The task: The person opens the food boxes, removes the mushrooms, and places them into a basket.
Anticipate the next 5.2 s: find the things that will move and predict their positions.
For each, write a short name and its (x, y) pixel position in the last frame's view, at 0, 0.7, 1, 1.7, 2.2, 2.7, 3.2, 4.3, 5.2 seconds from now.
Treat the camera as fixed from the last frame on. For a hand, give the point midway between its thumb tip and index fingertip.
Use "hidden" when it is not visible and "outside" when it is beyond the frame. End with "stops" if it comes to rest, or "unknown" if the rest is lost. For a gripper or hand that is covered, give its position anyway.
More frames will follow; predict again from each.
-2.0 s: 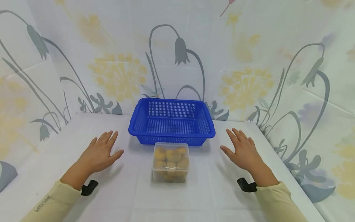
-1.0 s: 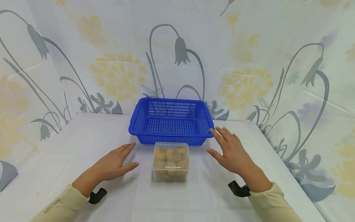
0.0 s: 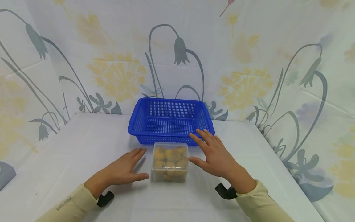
clear plastic food box with hinged lid: (170, 163) (170, 163) (170, 163) (168, 162) (169, 163) (168, 163) (167, 163) (162, 165) (153, 163)
left hand: (149, 161) (155, 161) (159, 160) (165, 157) (167, 158) (168, 158) (164, 157) (155, 158) (147, 158)
right hand: (191, 146) (180, 153) (175, 157) (167, 163) (167, 164) (168, 161) (167, 157) (178, 131) (175, 122)

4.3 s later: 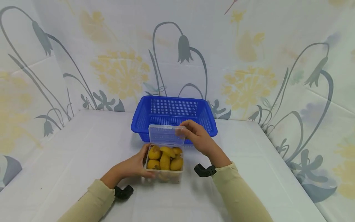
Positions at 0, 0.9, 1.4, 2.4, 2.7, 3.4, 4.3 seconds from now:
clear plastic food box with hinged lid: (165, 163) (156, 160) stops
yellow mushroom with thick stem: (166, 158) (166, 158) (166, 158) (166, 158) (166, 158) (157, 155) (167, 147)
left hand: (157, 156) (150, 155) stops
right hand: (181, 129) (178, 120) (177, 121) (163, 136) (159, 143) (157, 149) (168, 137)

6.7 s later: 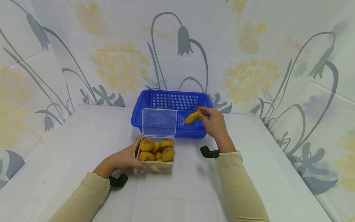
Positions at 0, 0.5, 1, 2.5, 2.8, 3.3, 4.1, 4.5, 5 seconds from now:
yellow mushroom with thick stem: (193, 117) (194, 120) hidden hidden hidden (199, 124) stops
right hand: (201, 111) (200, 116) (200, 119) (181, 125) (176, 129) (169, 135) (164, 143) stops

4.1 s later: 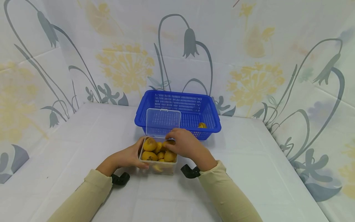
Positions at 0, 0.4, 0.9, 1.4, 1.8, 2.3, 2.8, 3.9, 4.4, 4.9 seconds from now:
yellow mushroom with slender stem: (168, 144) (167, 145) (167, 146) (168, 145) (167, 146) (167, 144) (165, 147) (179, 126) (185, 123) (190, 120)
right hand: (167, 143) (167, 144) (167, 145) (167, 144) (166, 146) (167, 143) (167, 140) (187, 118) (193, 115) (198, 112)

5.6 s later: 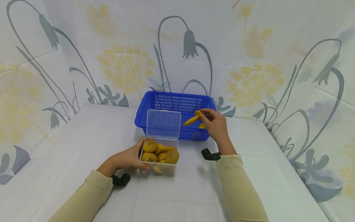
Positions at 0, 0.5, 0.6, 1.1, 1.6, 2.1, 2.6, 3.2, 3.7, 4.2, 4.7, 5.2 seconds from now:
yellow mushroom with slender stem: (193, 119) (194, 122) (195, 123) (194, 124) hidden hidden hidden hidden (198, 127) stops
right hand: (201, 112) (199, 117) (198, 118) (194, 121) (195, 122) (192, 122) (183, 127) (175, 138) (170, 149) (170, 157) (171, 158) (169, 155)

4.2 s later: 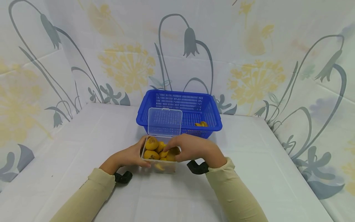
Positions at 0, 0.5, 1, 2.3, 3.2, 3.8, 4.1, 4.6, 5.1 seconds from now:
yellow mushroom with broad brownish cap: (172, 154) (172, 154) (171, 151) (176, 139) (189, 120) (199, 115) (203, 115) (208, 118) (210, 119)
right hand: (171, 155) (173, 156) (170, 153) (179, 136) (194, 116) (205, 110) (208, 110) (210, 111) (210, 116)

